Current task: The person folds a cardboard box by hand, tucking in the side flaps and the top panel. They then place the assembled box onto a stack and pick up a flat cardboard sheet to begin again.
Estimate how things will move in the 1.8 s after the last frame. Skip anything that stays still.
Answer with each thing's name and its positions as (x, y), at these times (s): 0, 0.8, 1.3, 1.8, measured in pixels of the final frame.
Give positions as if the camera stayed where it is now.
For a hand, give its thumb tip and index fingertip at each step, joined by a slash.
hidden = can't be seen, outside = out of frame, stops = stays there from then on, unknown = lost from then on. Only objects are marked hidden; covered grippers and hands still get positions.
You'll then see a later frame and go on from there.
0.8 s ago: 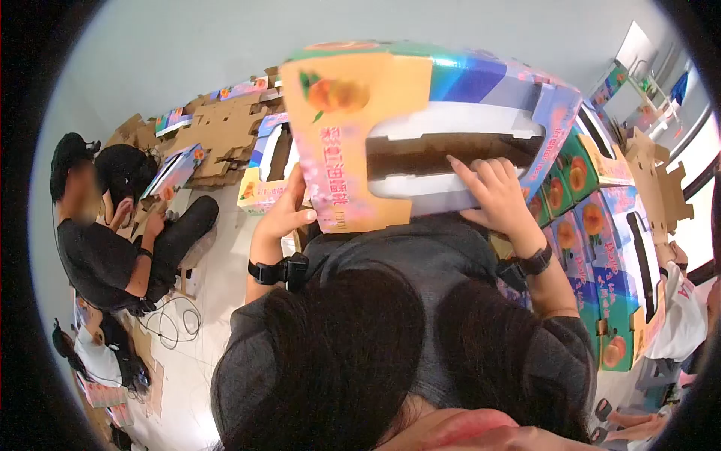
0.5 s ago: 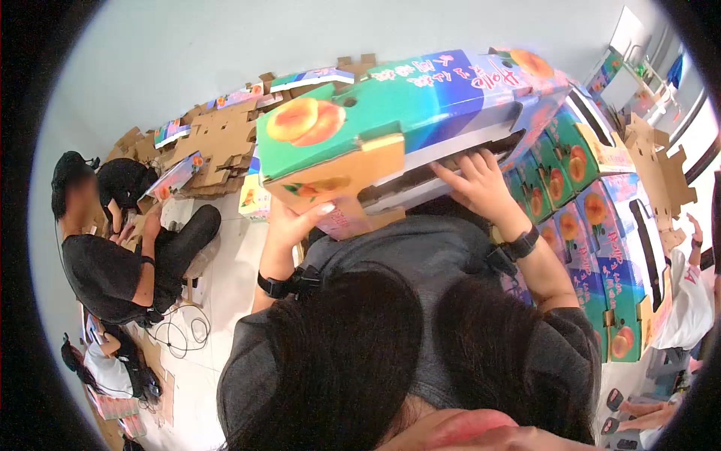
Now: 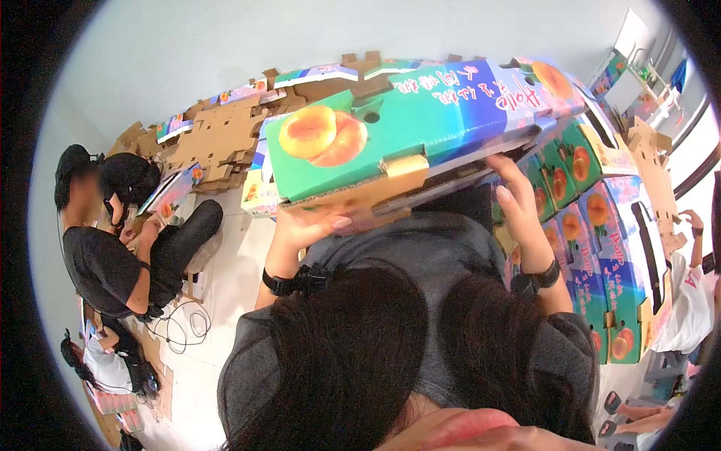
colorful peach-print cardboard box: (422, 141) (439, 153) (438, 157) (436, 163)
left hand: (345, 221)/(336, 183) (353, 200)/(318, 135) (368, 235)/(388, 170) (398, 211)/(379, 118)
right hand: (489, 192)/(486, 157) (493, 180)/(483, 149) (484, 189)/(474, 157) (476, 191)/(462, 165)

